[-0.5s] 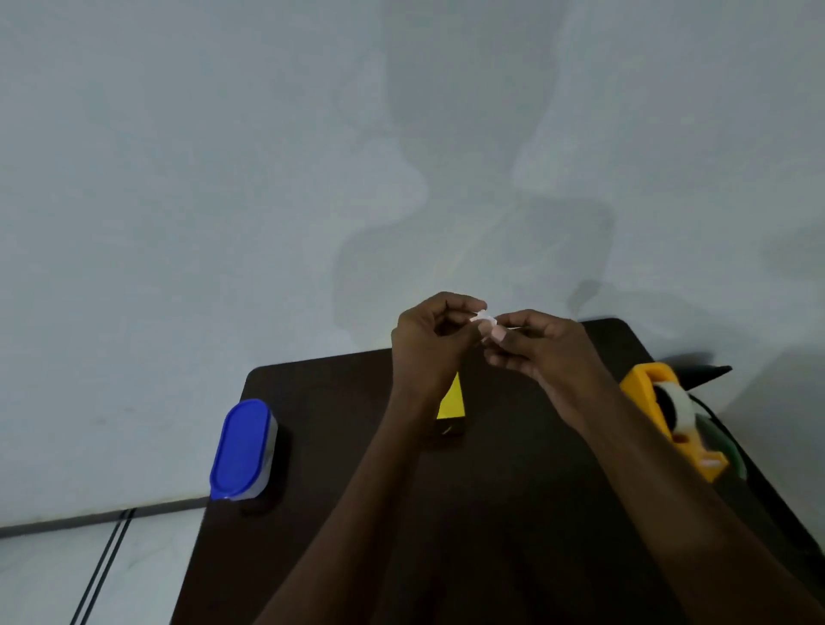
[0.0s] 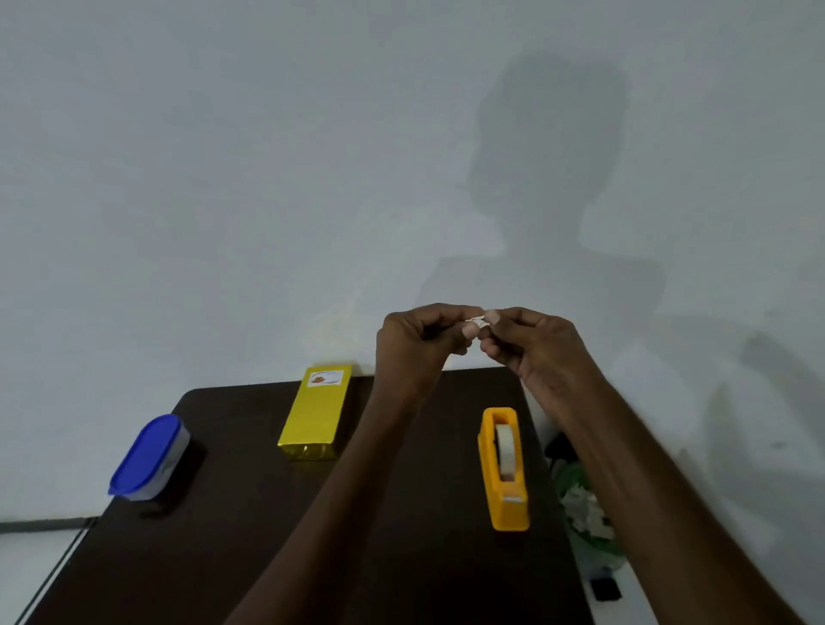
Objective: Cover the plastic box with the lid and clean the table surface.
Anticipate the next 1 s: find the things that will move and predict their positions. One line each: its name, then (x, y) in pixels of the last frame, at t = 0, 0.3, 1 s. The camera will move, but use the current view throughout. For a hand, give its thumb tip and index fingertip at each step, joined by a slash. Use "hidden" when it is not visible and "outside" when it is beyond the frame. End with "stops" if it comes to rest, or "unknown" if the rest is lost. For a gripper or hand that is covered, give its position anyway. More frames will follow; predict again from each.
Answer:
small white paper scrap: (480, 321) (569, 299) (693, 300)
left hand: (468, 327)/(473, 312) (572, 299)/(572, 290) (691, 296)/(684, 295)
right hand: (489, 318)/(480, 321) (584, 288)/(562, 290) (695, 299)/(692, 291)

